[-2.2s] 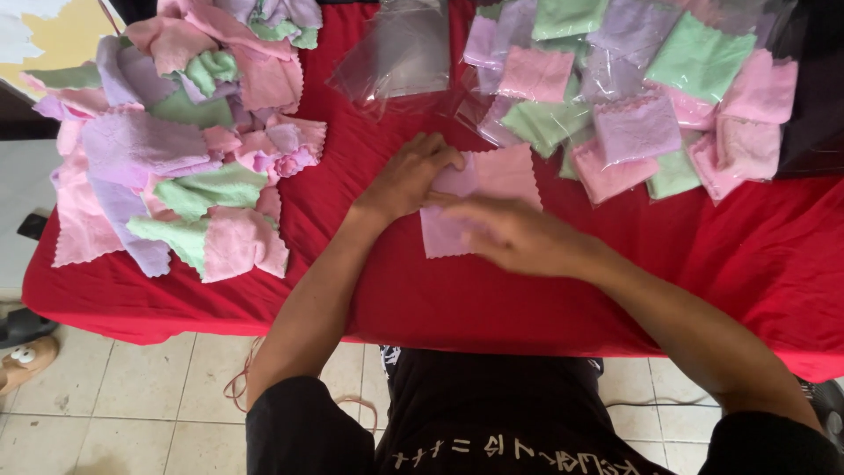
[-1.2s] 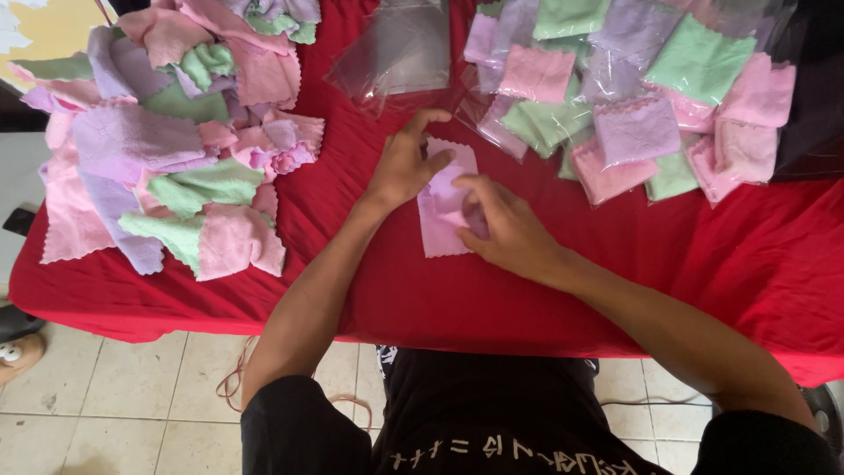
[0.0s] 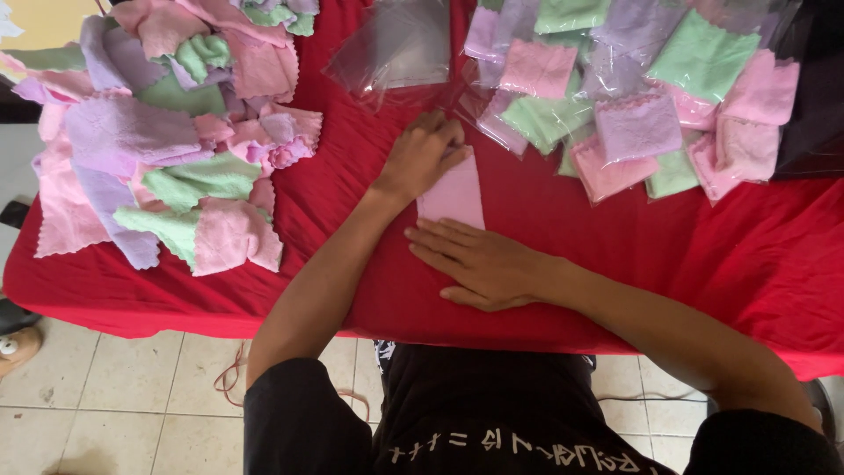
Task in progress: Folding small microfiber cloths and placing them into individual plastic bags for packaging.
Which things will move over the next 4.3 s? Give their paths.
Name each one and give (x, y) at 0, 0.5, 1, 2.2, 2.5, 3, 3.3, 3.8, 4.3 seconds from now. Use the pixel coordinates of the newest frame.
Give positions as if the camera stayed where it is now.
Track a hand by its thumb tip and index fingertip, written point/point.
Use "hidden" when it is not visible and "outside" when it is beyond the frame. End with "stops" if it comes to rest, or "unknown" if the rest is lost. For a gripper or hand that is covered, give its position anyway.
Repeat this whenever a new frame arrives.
lilac and pink microfiber cloth: (451, 198) (452, 200) (465, 169) (464, 197) stops
clear plastic bag: hidden hidden hidden hidden hidden hidden hidden (372, 66) (363, 83)
left hand: (466, 156)/(455, 147) (460, 175)/(435, 156) (458, 162)/(460, 132) (437, 197)/(461, 200) (446, 160)/(469, 154) (459, 191)/(456, 150) (449, 154)/(448, 140) (390, 109)/(375, 94) (368, 88)/(360, 51)
right hand: (438, 294)/(407, 251) (486, 185)/(493, 140) (482, 163)/(486, 162) (494, 194)/(476, 198) (486, 176)/(469, 171) (469, 200)/(464, 161) (480, 194)/(470, 156) (481, 187)/(474, 162) (482, 184)/(477, 156)

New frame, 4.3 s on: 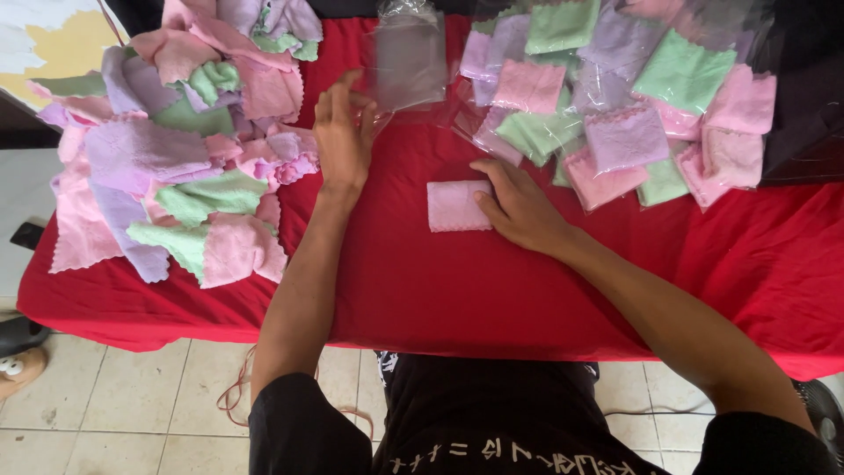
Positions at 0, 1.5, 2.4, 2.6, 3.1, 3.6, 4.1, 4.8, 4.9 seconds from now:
clear plastic bag: (363, 103) (464, 159) (464, 158) (463, 160) (451, 155) (447, 135) (428, 121) (395, 124) (388, 120)
left hand: (368, 107)/(359, 73) (446, 142)/(441, 139) (436, 136)/(434, 144) (442, 139)/(439, 146) (424, 128)/(421, 119) (401, 139)/(401, 80) (401, 108)/(424, 88) (382, 100)/(360, 68) (377, 97)/(356, 68)
right hand: (477, 194)/(472, 168) (498, 148)/(493, 158) (501, 156)/(492, 136) (487, 165)/(494, 157) (502, 164)/(478, 169) (494, 183)/(464, 134) (481, 190)/(446, 154) (474, 184)/(472, 153) (461, 198)/(469, 177)

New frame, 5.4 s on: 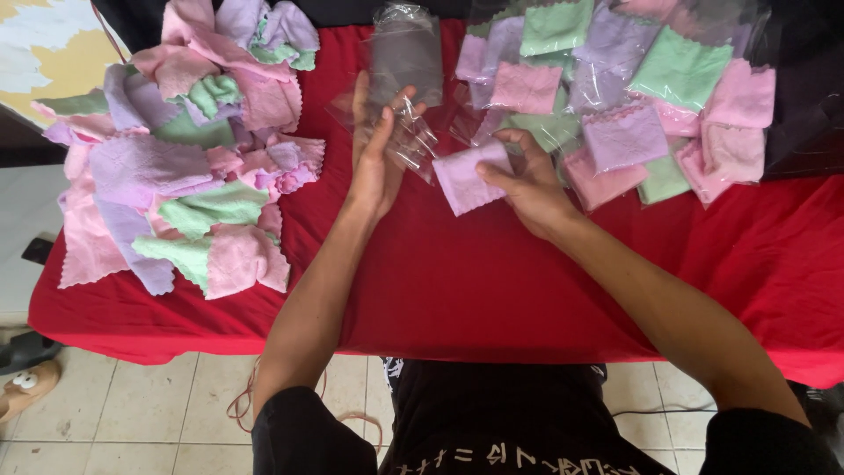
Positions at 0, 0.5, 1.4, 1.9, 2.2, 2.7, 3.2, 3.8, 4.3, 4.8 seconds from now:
lilac and pink microfiber cloth: (472, 177) (471, 171) (463, 183) (473, 171) (450, 154) (451, 146) (434, 161) (439, 156) (440, 152) (441, 141)
clear plastic bag: (392, 128) (420, 133) (439, 129) (445, 116) (422, 108) (438, 122) (435, 159) (443, 159) (443, 156) (446, 147)
left hand: (387, 112)/(362, 72) (427, 125)/(406, 84) (438, 139)/(457, 100) (480, 166)/(468, 109) (452, 142)/(445, 108) (376, 112)/(453, 103) (389, 131)/(439, 106) (401, 122)/(449, 106) (399, 124)/(453, 103) (378, 101)/(441, 92)
right hand: (480, 170)/(493, 140) (486, 160)/(499, 141) (483, 165)/(497, 142) (485, 158)/(503, 138) (481, 179)/(469, 156) (459, 200)/(443, 148) (439, 222)/(419, 171) (444, 218)/(424, 165) (444, 217)/(424, 166) (455, 210)/(429, 162)

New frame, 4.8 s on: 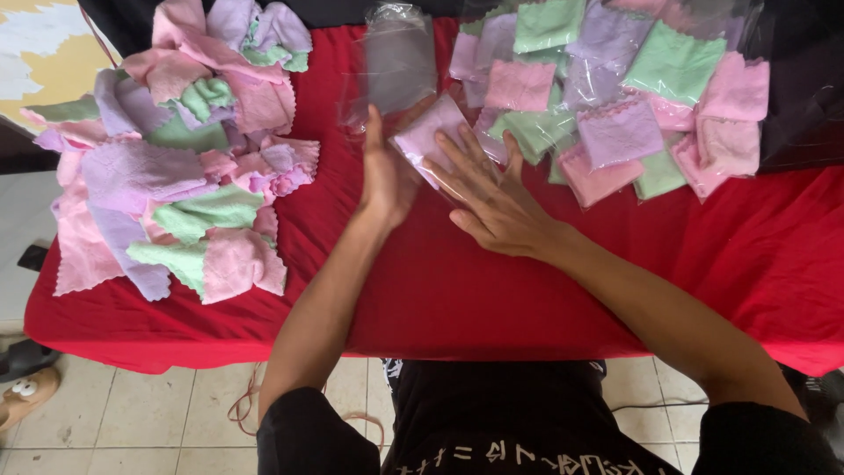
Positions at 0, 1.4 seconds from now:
lilac and pink microfiber cloth: (434, 141) (738, 29)
clear plastic bag: (439, 146) (737, 31)
left hand: (370, 102)/(432, 91) (447, 152)/(455, 148)
right hand: (449, 210)/(422, 162) (780, 52)/(779, 20)

